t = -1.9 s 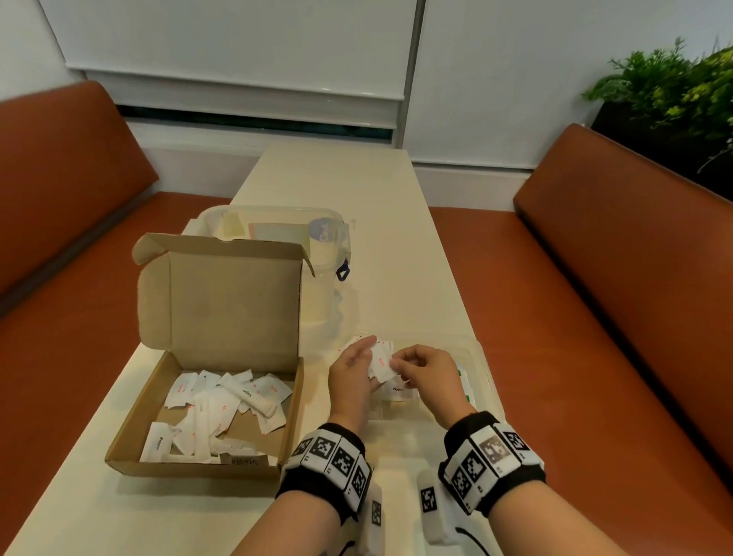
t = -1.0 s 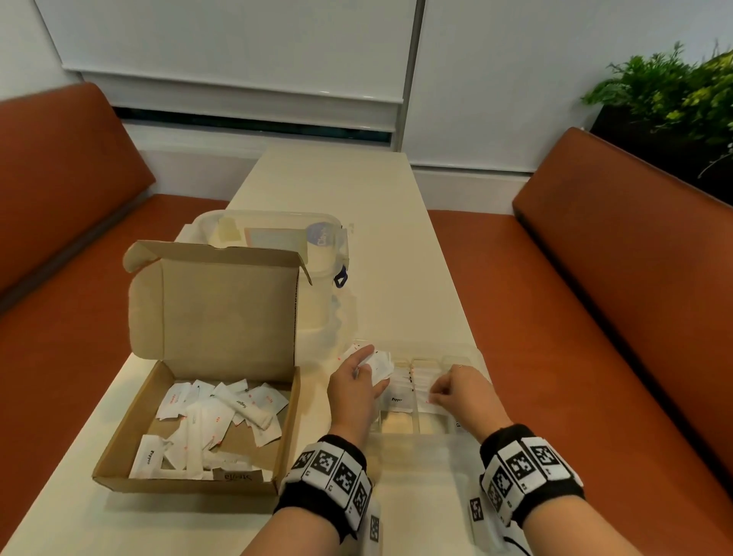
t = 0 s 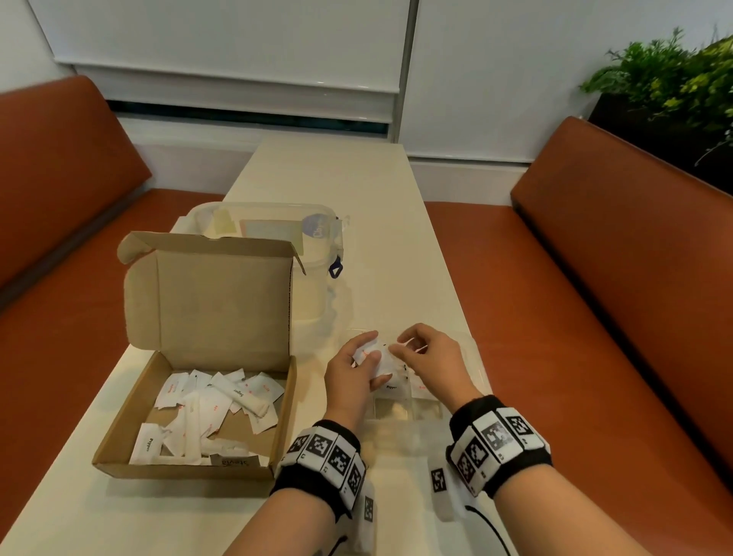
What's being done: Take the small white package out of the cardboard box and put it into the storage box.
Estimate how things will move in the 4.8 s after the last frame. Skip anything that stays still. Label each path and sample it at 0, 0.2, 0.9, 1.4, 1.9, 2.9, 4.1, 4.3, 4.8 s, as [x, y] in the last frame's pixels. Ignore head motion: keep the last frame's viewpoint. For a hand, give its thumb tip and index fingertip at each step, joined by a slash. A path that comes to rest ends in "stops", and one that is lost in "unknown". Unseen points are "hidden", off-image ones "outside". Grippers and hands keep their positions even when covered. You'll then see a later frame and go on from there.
small white packet with red print: hidden hidden [388, 346] [394, 358] [423, 381] [422, 383] [422, 383] hidden hidden
small white packet with red print: hidden hidden hidden hidden hidden hidden [404, 340] [422, 373] [422, 379]
left hand: [376, 351]/[379, 331] [387, 354]/[371, 321] [380, 354]/[381, 326] [379, 350]/[383, 346] [368, 348]/[376, 340] [363, 358]/[380, 340] [383, 367]/[379, 332] [377, 362]/[370, 331] [378, 362]/[373, 332]
right hand: [392, 344]/[398, 344] [378, 347]/[386, 345] [398, 336]/[395, 335] [392, 351]/[399, 350] [420, 380]/[424, 381] [403, 348]/[418, 364] [412, 338]/[413, 343] [427, 361]/[423, 361] [424, 382]/[427, 374]

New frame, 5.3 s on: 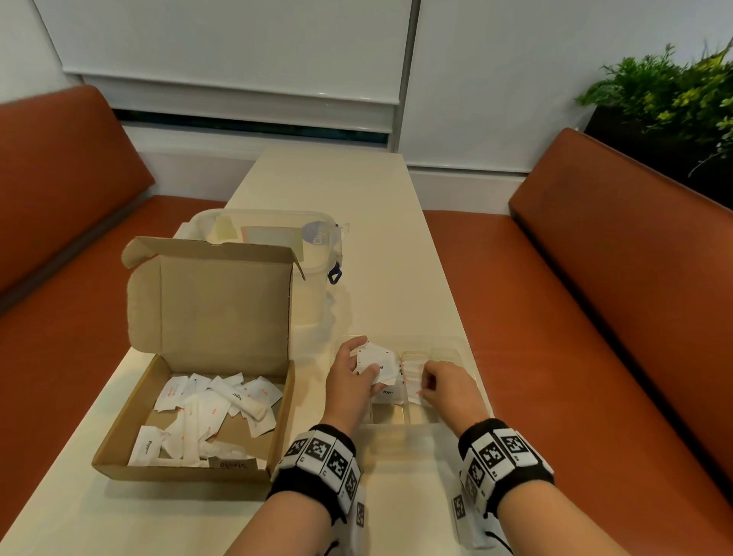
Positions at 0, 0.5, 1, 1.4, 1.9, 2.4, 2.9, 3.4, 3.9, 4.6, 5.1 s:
bunch of small white packets: [377, 363] [384, 371] [378, 374] [376, 364] [361, 352] [366, 355] [371, 357] [377, 362] [375, 365] [376, 372] [364, 349]
small white packet with black print: hidden [390, 369] [395, 370] [385, 363] [384, 381] [383, 390] [385, 387] [386, 394] [386, 394] [386, 394] hidden
small white packet with black print: hidden hidden hidden hidden hidden hidden hidden [381, 364] [385, 361] [381, 365] [385, 387]
left hand: [374, 366]/[369, 337] [380, 362]/[388, 348] [380, 361]/[390, 352] [371, 354]/[377, 342] [352, 351]/[351, 337] [357, 354]/[358, 339] [362, 357]/[365, 341] [365, 352]/[372, 343] [366, 355]/[373, 341] [373, 352]/[377, 350] [354, 352]/[354, 338]
right hand: [423, 388]/[425, 388] [394, 366]/[403, 360] [401, 352]/[396, 351] [385, 368]/[397, 351] [390, 379]/[385, 378] [388, 385]/[395, 380] [388, 386]/[399, 381] [386, 360]/[393, 359] [387, 359]/[395, 349] [378, 360]/[391, 340] [392, 381]/[391, 382]

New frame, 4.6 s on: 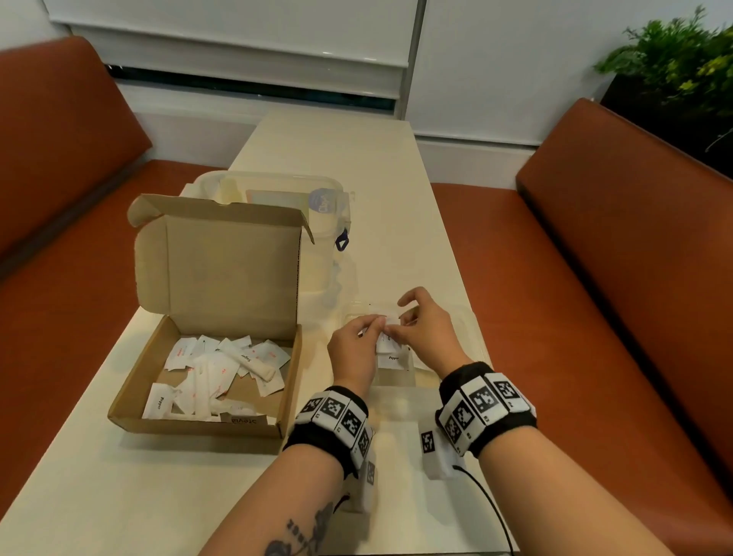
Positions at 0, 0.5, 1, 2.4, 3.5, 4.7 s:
bunch of small white packets: [384, 337] [371, 316] [371, 316] [388, 332] [385, 333] [377, 320]
small white packet with black print: [389, 330] [393, 351] [388, 357] [394, 361] [394, 361] hidden
small white packet with black print: hidden hidden hidden [394, 331] [392, 323] [388, 353]
left hand: [381, 318]/[384, 316] [362, 318]/[362, 304] [361, 319]/[362, 305] [386, 327]/[384, 310] [382, 317]/[382, 313] [360, 319]/[357, 304]
right hand: [385, 326]/[399, 306] [399, 347]/[398, 347] [395, 359]/[394, 350] [399, 324]/[403, 326] [391, 322]/[401, 312] [402, 355]/[402, 357]

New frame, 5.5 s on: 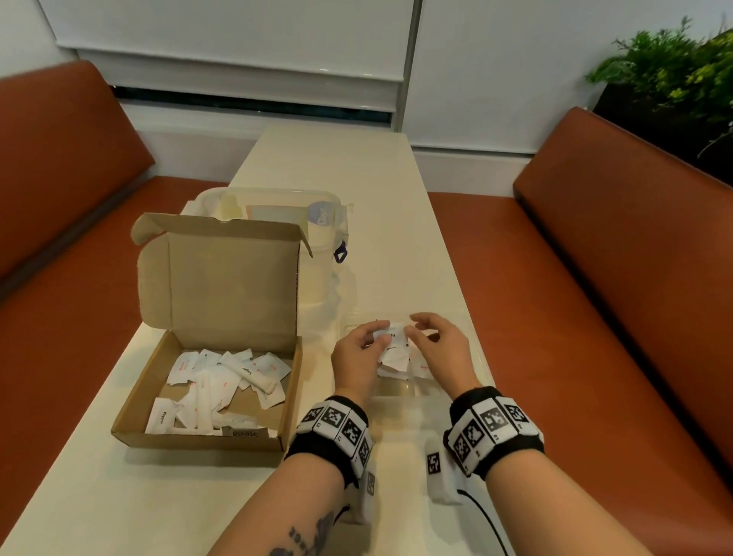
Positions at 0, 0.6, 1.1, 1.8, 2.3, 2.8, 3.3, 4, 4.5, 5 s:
bunch of small white packets: [393, 347] [416, 354] [420, 359] [409, 356] [403, 358] [403, 351] [389, 342] [391, 345] stops
small white packet: hidden [423, 343] [437, 337] [424, 341] [427, 344] [420, 337] [424, 363] [419, 359] [425, 367] [425, 367]
left hand: [387, 338]/[389, 323] [421, 345]/[415, 323] [419, 344]/[419, 326] [405, 344]/[404, 334] [397, 347]/[411, 335] [404, 337]/[405, 329] [378, 329]/[377, 318] [381, 333]/[381, 320] [394, 333]/[389, 318] [391, 341]/[395, 327]
right hand: [408, 326]/[408, 319] [432, 337]/[438, 334] [448, 332]/[447, 331] [435, 337]/[438, 335] [431, 333]/[424, 330] [417, 336]/[427, 330] [431, 348]/[420, 349] [425, 367]/[430, 365] [407, 331]/[413, 339] [421, 316]/[414, 312]

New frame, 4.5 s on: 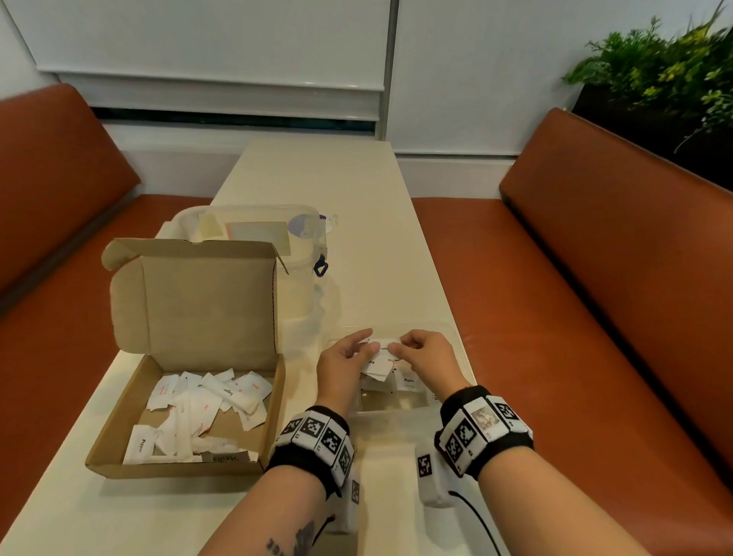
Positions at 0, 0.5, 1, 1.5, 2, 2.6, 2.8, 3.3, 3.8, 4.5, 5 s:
bunch of small white packets: [378, 359] [375, 363] [377, 360] [369, 359] [370, 360] [369, 360] [369, 361] [355, 349] [353, 353] [353, 352] [357, 348]
small white packet with black print: hidden [393, 341] [390, 340] [405, 371] [405, 379] [406, 385] [404, 383] [379, 362] [368, 379] [369, 385] [373, 382]
left hand: [376, 346]/[371, 331] [373, 354]/[377, 340] [376, 342]/[377, 334] [361, 341]/[362, 330] [364, 343]/[364, 331] [363, 343]/[364, 331] [360, 342]/[361, 331] [344, 332]/[346, 321] [339, 332]/[342, 323] [343, 333]/[344, 323] [346, 334]/[352, 318]
right hand: [389, 343]/[394, 351] [402, 327]/[395, 323] [393, 341]/[401, 345] [411, 373]/[402, 370] [411, 378]/[412, 368] [414, 378]/[411, 374] [415, 387]/[414, 381] [384, 365]/[392, 367] [374, 372]/[374, 372] [376, 382]/[376, 369] [374, 346]/[368, 345]

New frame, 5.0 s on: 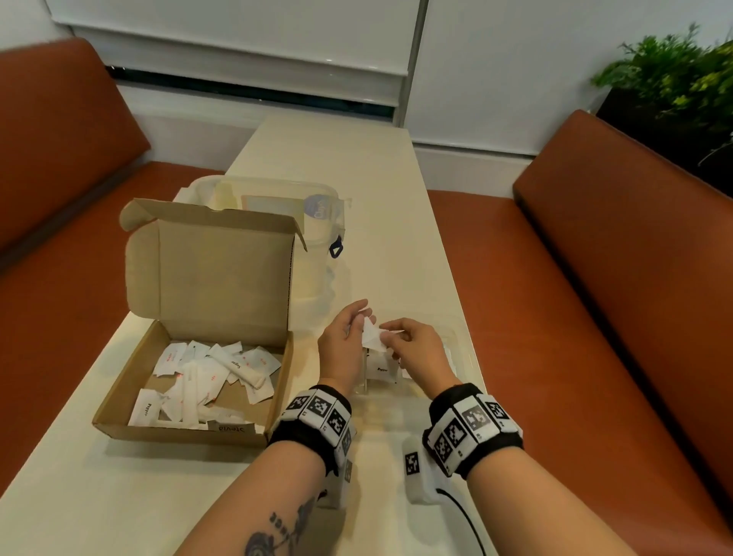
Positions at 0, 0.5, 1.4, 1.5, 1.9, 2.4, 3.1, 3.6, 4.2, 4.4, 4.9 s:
small white packet with black print: [374, 337] [391, 332] [378, 359] [375, 363] [377, 360] [380, 366] hidden hidden hidden hidden hidden
small white packet with black print: hidden hidden hidden hidden hidden [365, 330] [378, 357] stops
left hand: [359, 317]/[366, 301] [368, 318]/[371, 312] [343, 318]/[350, 304] [344, 318]/[352, 305] [344, 321]/[354, 306] [353, 321]/[354, 302] [323, 346]/[329, 310] [323, 348]/[331, 311] [217, 340]/[239, 333] [212, 375]/[239, 335] [230, 368]/[250, 336]
right hand: [386, 331]/[380, 330] [405, 328]/[405, 329] [385, 364]/[378, 363] [381, 367]/[377, 365] [386, 363]/[387, 362] [380, 320]/[383, 329] [382, 361]/[378, 358] [392, 362]/[390, 365] [237, 388]/[236, 380] [233, 395]/[229, 382] [237, 396]/[236, 379]

